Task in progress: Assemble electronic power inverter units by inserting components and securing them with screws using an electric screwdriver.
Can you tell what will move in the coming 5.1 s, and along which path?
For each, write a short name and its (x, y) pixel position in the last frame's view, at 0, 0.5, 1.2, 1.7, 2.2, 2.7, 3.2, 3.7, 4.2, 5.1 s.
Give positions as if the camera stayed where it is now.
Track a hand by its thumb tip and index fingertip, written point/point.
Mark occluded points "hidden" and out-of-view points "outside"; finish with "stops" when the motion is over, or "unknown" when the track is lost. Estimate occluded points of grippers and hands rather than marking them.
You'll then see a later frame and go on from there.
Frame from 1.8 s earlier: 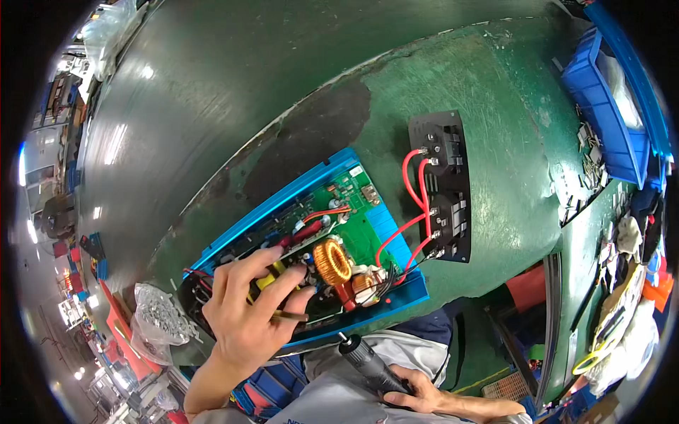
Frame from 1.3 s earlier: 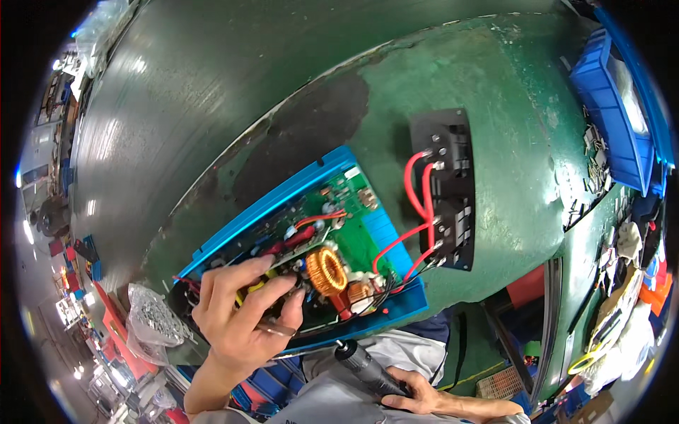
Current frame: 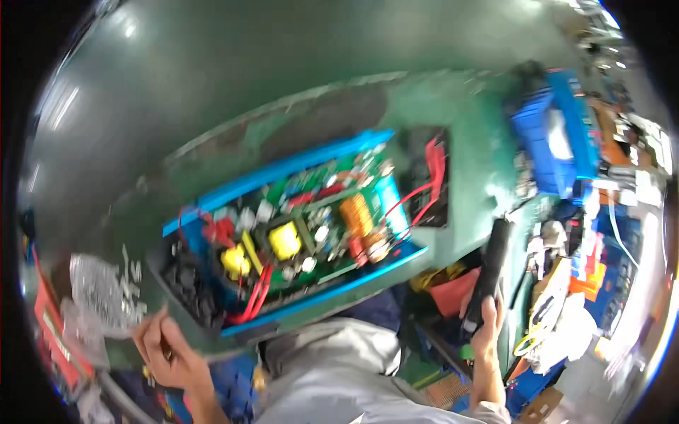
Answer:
blue open inverter unit: hidden outside outside outside outside (306, 13) (275, 13) (256, 19) (293, 7) (232, 20)
black electric screwdriver: (490, 270) (488, 158) stops
metal tweezers: (167, 348) (203, 331) hidden hidden (200, 330) (203, 333) (211, 335) (214, 334) (212, 332) hidden
left hand: (161, 318)/(157, 309) (198, 315)/(193, 308) (202, 322)/(194, 315) (199, 313)/(194, 307) (196, 315)/(195, 308) (200, 316)/(198, 310) (208, 323)/(201, 312) (209, 322)/(204, 314) (206, 315)/(205, 307) (202, 320)/(202, 310)
right hand: (484, 296)/(470, 277) (419, 11)/outside outside (356, 34)/(353, 15) outside outside outside (343, 57)/(348, 34) (384, 16)/(390, 2) outside

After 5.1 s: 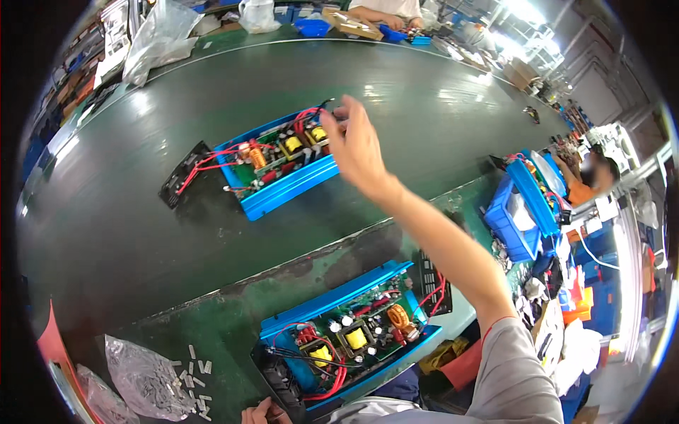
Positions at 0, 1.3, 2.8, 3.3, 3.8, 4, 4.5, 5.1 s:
blue open inverter unit: (281, 159) (338, 152) (295, 162) (420, 167) (511, 234) (518, 230) (516, 224) (516, 224)
black end panel with fans: (278, 382) (278, 382) (278, 382) (278, 382) (278, 382) (278, 382) (278, 382) (238, 389)
left hand: (266, 408)/(266, 400) (261, 409)/(262, 404) (258, 399)/(255, 394) (258, 400)/(254, 395) (267, 402)/(263, 398) (269, 405)/(266, 401) (267, 403)/(259, 400) (237, 420)/(228, 408)
right hand: (326, 119)/(339, 105) (371, 108)/(374, 111) (323, 150)/(328, 166) (454, 176)/(443, 180) (526, 252)/(514, 253) (527, 244)/(516, 248) (509, 263)/(508, 255) (447, 322)/(459, 307)

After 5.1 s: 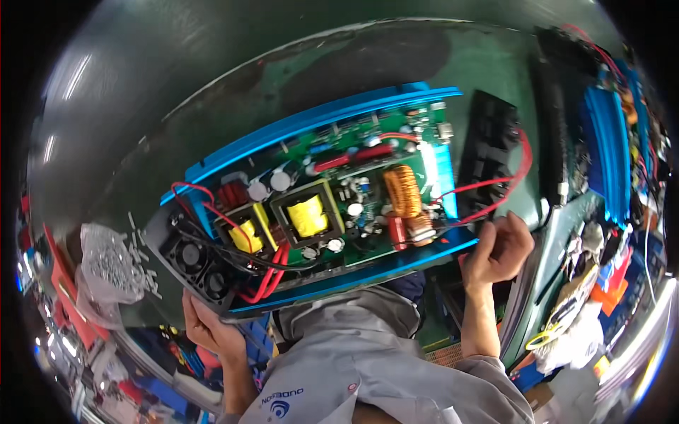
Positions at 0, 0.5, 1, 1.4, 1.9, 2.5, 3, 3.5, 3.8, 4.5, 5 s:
blue open inverter unit: (324, 201) (310, 213) (297, 223) (297, 223) (312, 230) (368, 171) (354, 149) stops
metal tweezers: hidden (188, 291) (178, 306) (166, 326) (166, 326) hidden hidden (144, 337) (145, 323) (154, 300) hidden
black end panel with fans: (194, 260) (194, 262) (207, 250) (216, 282) (237, 231) (259, 125) (214, 174) (186, 198) stops
small metal clip: hidden hidden hidden hidden hidden hidden hidden hidden hidden (328, 271) (331, 295)
left hand: (190, 299)/(187, 283) (186, 282)/(180, 272) (193, 263)/(178, 240) (236, 292)/(178, 273) (247, 261)/(226, 248) (238, 155)/(235, 105) (179, 263)/(159, 245) (173, 295)/(169, 293) (161, 287)/(167, 274) (148, 268)/(147, 255) (313, 303)/(316, 297)
right hand: (485, 224)/(511, 212) (414, 255)/(430, 247) (377, 260)/(374, 254) (318, 225)/(257, 193) (306, 185)/(297, 172) (325, 262)/(335, 249) (357, 240)/(363, 231) (202, 292)/(168, 301) (160, 236)/(151, 228) (337, 275)/(331, 264) (346, 298)/(345, 289)

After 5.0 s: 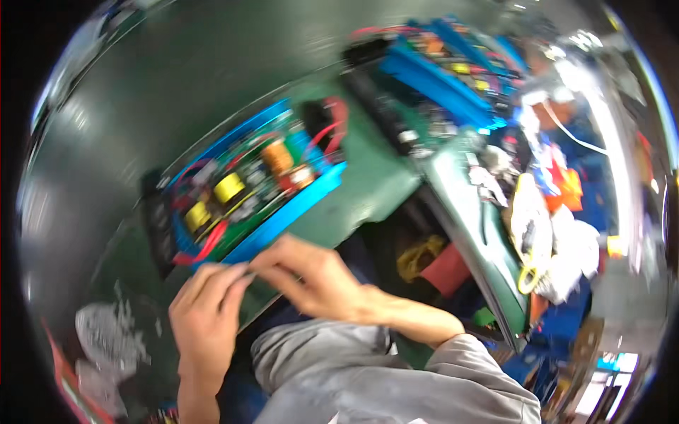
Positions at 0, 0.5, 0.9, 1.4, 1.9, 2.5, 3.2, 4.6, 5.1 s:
blue open inverter unit: (249, 185) (252, 184) (250, 187) (241, 189) (239, 187) (240, 208) (254, 194) (231, 190) (230, 182)
black electric screwdriver: (382, 109) (382, 109) (389, 147) (312, 298) (305, 304) (330, 294) (304, 308) (295, 296) (293, 289)
left hand: (241, 283)/(238, 270) (216, 250)/(216, 243) (223, 239)/(221, 240) (226, 221)/(225, 217) (212, 233)/(207, 241) (223, 250)/(216, 250) (230, 240)/(229, 233) (218, 222)/(221, 215) (214, 216)/(216, 209)
right hand: (265, 274)/(259, 265) (393, 159)/(409, 136) (395, 185)/(419, 157) (328, 336)/(327, 310) (318, 337)/(318, 308) (348, 319)/(340, 295) (334, 332)/(324, 315) (338, 305)/(313, 306) (329, 314)/(317, 301)

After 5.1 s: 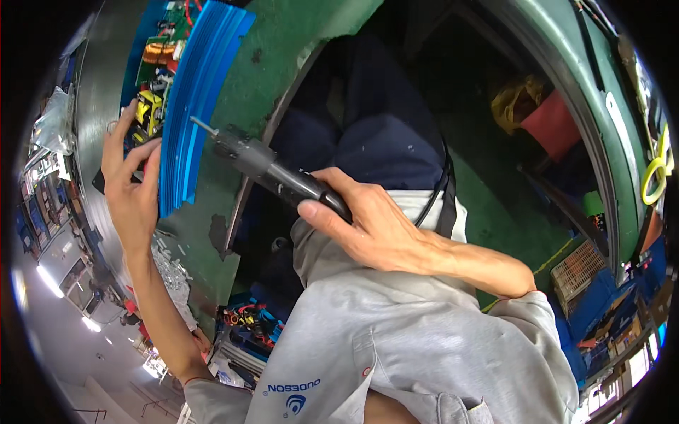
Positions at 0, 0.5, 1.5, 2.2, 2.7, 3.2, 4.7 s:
blue open inverter unit: (175, 95) (186, 95) (187, 84) (178, 113) (165, 92) (171, 98) (187, 85)
black electric screwdriver: (278, 175) outside outside outside outside outside (363, 45)
left hand: (153, 147)/(155, 138) (166, 158)/(163, 159) (171, 149)/(167, 151) (161, 141)/(160, 132) (175, 150)/(168, 151) (178, 152)/(167, 154) (164, 142)/(159, 142)
right hand: (305, 209)/(312, 183) (329, 3)/outside unknown

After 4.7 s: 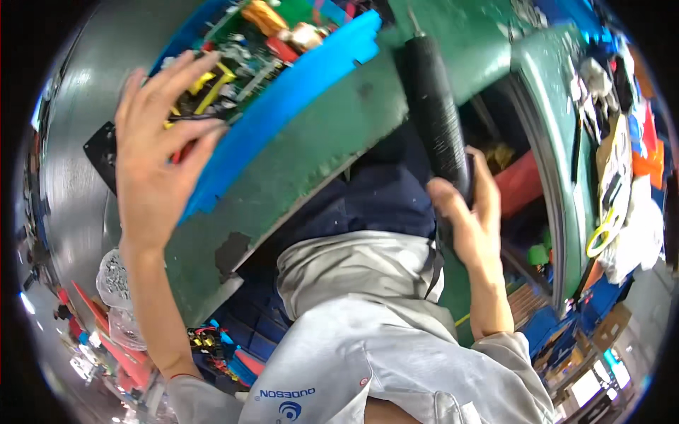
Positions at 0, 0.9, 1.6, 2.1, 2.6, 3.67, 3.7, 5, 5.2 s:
blue open inverter unit: (255, 74) (230, 87) (231, 73) (219, 67) (207, 75) (229, 80) (224, 86) stops
black electric screwdriver: (437, 117) (308, 218) (340, 230) (351, 229) (359, 224) (325, 215) (321, 217) (306, 215) (306, 216)
left hand: (196, 130)/(193, 129) (193, 133)/(198, 123) (217, 148)/(214, 140) (213, 174)/(221, 146) (230, 174)/(224, 138) (223, 141)/(215, 115) (219, 144)/(213, 117) (211, 149)/(205, 122) (211, 150)/(204, 123)
right hand: (425, 190)/(440, 155) (339, 266)/(342, 221) (379, 216)/(330, 263) (395, 220)/(345, 266) (395, 210)/(340, 259) (347, 267)/(348, 225) (344, 268)/(346, 226) (332, 267)/(338, 222) (331, 269)/(338, 223)

